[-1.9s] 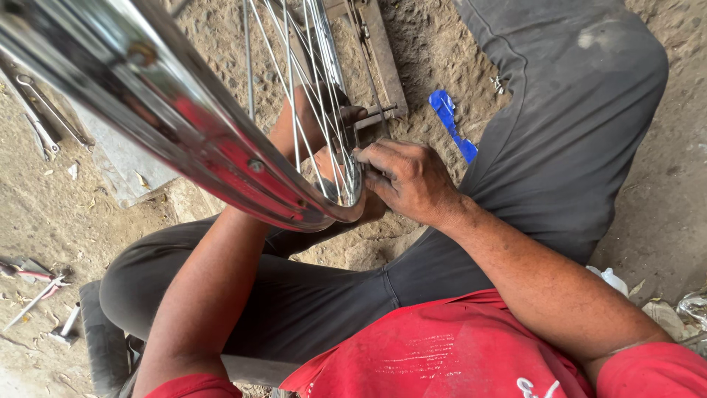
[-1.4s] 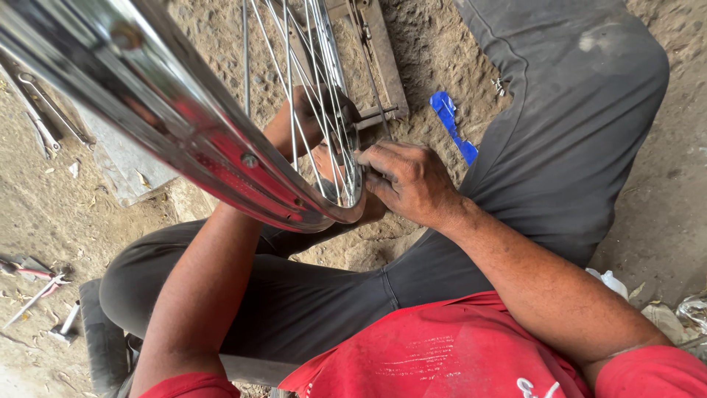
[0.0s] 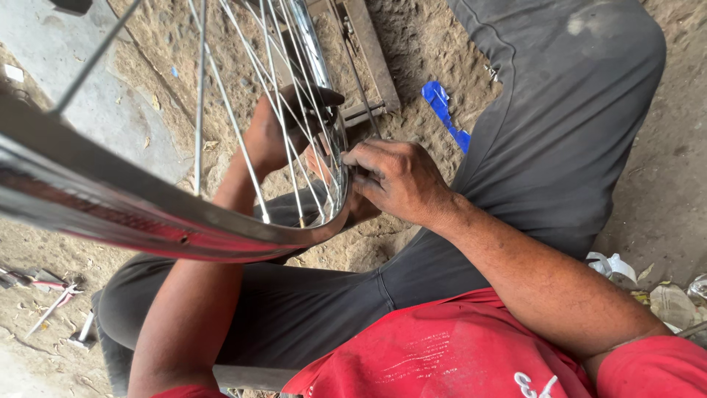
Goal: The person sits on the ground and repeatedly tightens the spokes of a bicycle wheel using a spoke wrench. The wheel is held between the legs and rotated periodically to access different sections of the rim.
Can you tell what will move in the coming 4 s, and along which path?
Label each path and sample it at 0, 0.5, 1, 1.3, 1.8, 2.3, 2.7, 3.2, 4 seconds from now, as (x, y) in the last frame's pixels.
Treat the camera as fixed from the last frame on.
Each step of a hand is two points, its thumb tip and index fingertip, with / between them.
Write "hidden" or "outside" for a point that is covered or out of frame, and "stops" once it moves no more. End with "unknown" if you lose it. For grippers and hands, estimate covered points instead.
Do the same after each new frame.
chrome spoked bicycle wheel: (199, 127) (197, 133) (199, 141) (212, 90) (272, 77) (214, 86) (200, 97) (194, 104) (198, 105)
small metal spoke wrench: hidden hidden hidden hidden hidden (336, 115) (322, 112) (330, 128) (330, 125)
left hand: (328, 119)/(333, 97) (325, 128)/(335, 101) (329, 127)/(335, 110) (319, 127)/(317, 102) (314, 164)/(341, 128) (293, 97)/(313, 108) (312, 109)/(307, 97) (337, 113)/(315, 99) (327, 118)/(331, 97)
right hand: (353, 184)/(349, 160) (349, 186)/(350, 162) (345, 187)/(346, 168) (354, 184)/(349, 163) (342, 199)/(358, 178) (358, 176)/(351, 141) (353, 182)/(344, 149) (355, 187)/(348, 159) (351, 189)/(346, 162)

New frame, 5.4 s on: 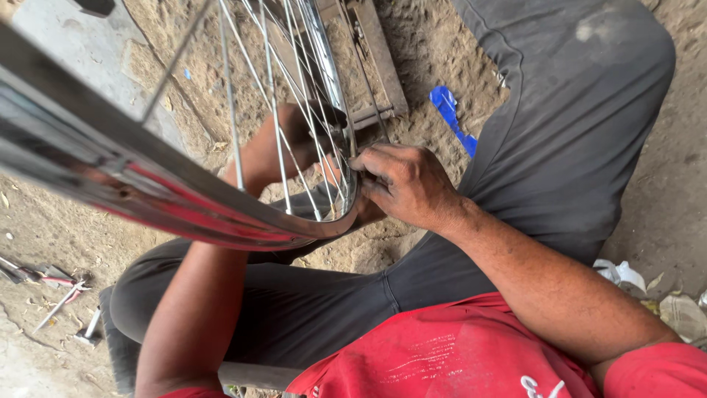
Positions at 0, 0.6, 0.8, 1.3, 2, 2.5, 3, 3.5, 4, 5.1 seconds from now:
chrome spoked bicycle wheel: (210, 116) (215, 113) (212, 112) (213, 119) (216, 117) (211, 111) (223, 110) (209, 108) (212, 101) (211, 117)
left hand: (339, 134)/(342, 119) (339, 125)/(334, 119) (327, 124)/(335, 108) (342, 120)/(344, 107) (340, 104)/(346, 107) (343, 142)/(343, 121) (348, 112)/(332, 96) (342, 131)/(335, 115) (331, 117)/(339, 110) (335, 116)/(331, 101)

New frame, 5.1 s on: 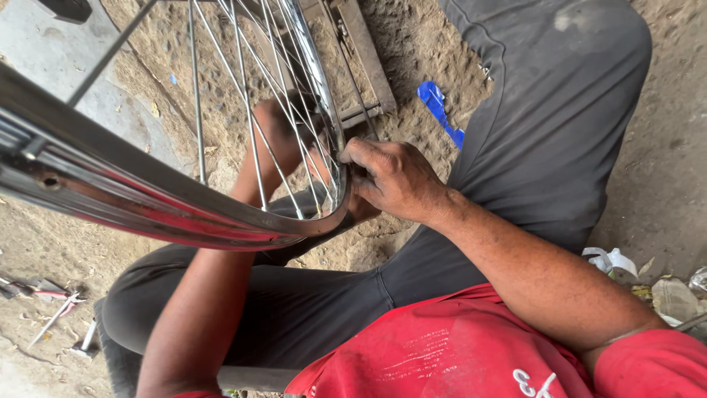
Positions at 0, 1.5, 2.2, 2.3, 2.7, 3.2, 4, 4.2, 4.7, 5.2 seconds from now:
chrome spoked bicycle wheel: (199, 122) (244, 114) (380, 60) (380, 62) (249, 107) (199, 120) (198, 127) stops
small metal spoke wrench: (321, 126) hidden (326, 130) (321, 127) (323, 124) (326, 121) (329, 133) (332, 140) (322, 128) (325, 127)
left hand: (323, 118)/(319, 103) (329, 122)/(322, 113) (327, 133)/(335, 124) (325, 130)/(329, 119) (288, 101)/(293, 89) (313, 118)/(314, 110) (331, 121)/(328, 109) (338, 121)/(328, 110) (318, 119)/(320, 108) (311, 103)/(326, 100)
right hand: (345, 184)/(347, 162) (341, 191)/(350, 165) (355, 199)/(345, 169) (356, 196)/(346, 168) (352, 188)/(346, 171) stops

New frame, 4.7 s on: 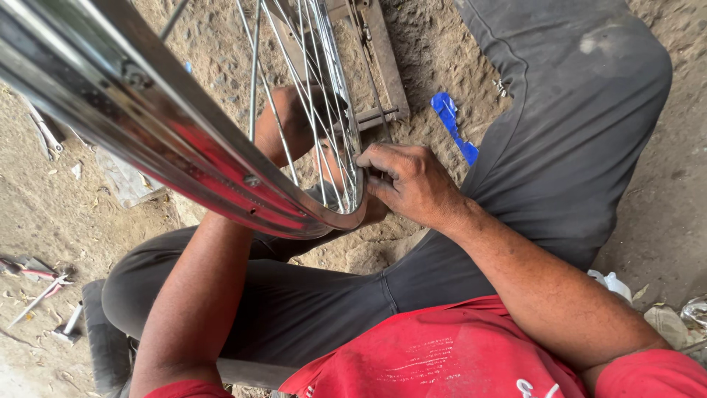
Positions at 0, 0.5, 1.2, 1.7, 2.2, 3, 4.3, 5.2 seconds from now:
chrome spoked bicycle wheel: (221, 105) (221, 108) (216, 113) (225, 101) (218, 106) (223, 102) (326, 94) (292, 127)
small metal spoke wrench: (338, 122) (342, 120) (347, 119) (347, 113) hidden hidden (290, 100) hidden
left hand: (336, 113)/(338, 101) (332, 95)/(347, 94) (340, 120)/(350, 102) (362, 121)/(360, 97) (348, 124)/(343, 100) (330, 105)/(321, 96) (287, 104)/(289, 97) (244, 159)/(256, 149)
right hand: (362, 186)/(362, 163) (364, 185)/(364, 161) (366, 185)/(364, 163) (357, 194)/(360, 175) (371, 179)/(372, 154) (368, 180)/(364, 151) (342, 206)/(359, 194) (392, 192)/(387, 171)

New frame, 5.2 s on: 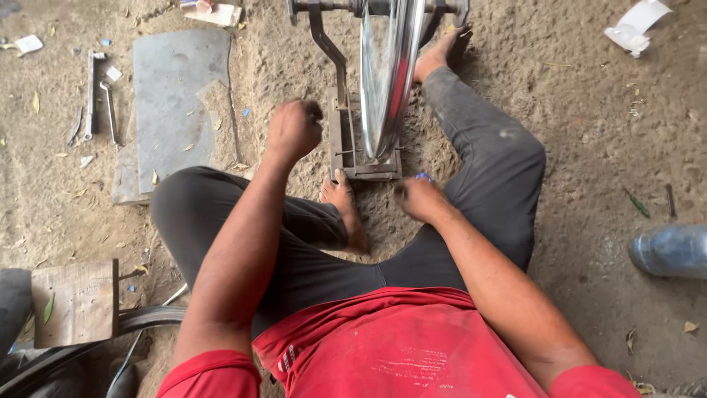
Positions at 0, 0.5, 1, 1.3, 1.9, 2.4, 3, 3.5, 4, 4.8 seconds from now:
chrome spoked bicycle wheel: (388, 61) (388, 61) (388, 61) outside (348, 56) (359, 80) outside (366, 0) (363, 20) (323, 80)
left hand: (308, 118)/(319, 115) (289, 123)/(303, 115) (299, 144)/(298, 147) (280, 154)/(282, 151) (310, 112)/(312, 114) (317, 99)/(323, 102) (317, 159)/(318, 156) (315, 147)/(315, 154) (330, 149)/(327, 156) (326, 136)/(329, 131)
right hand: (394, 194)/(394, 180) (443, 127)/(441, 103) (398, 67)/(401, 48) (387, 87)/(387, 78) (419, 90)/(426, 87) (397, 111)/(401, 105) (399, 125)/(409, 115) (394, 143)/(388, 133) (399, 143)/(397, 123) (399, 141)/(398, 128)

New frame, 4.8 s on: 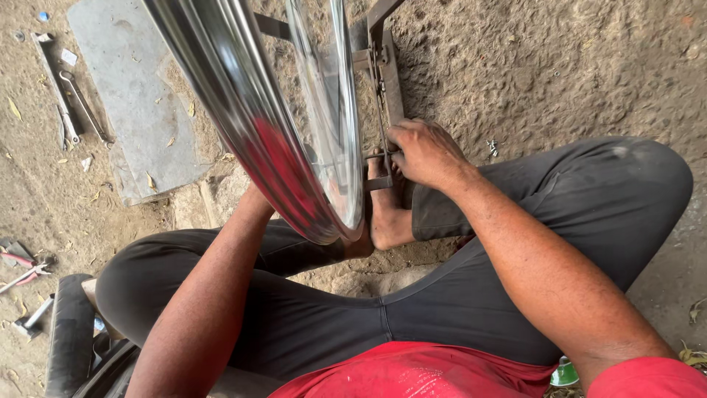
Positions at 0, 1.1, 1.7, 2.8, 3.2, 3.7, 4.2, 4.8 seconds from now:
chrome spoked bicycle wheel: (287, 94) (298, 82) (308, 94) (320, 111) stops
left hand: (310, 157)/(312, 148) (338, 191)/(337, 184) (356, 205)/(352, 197) (334, 213)/(307, 206) (328, 208)/(315, 225) (360, 228)/(354, 204) (350, 222)/(350, 210) (326, 190)/(321, 189)
right hand: (397, 160)/(394, 141) (381, 157)/(399, 150) stops

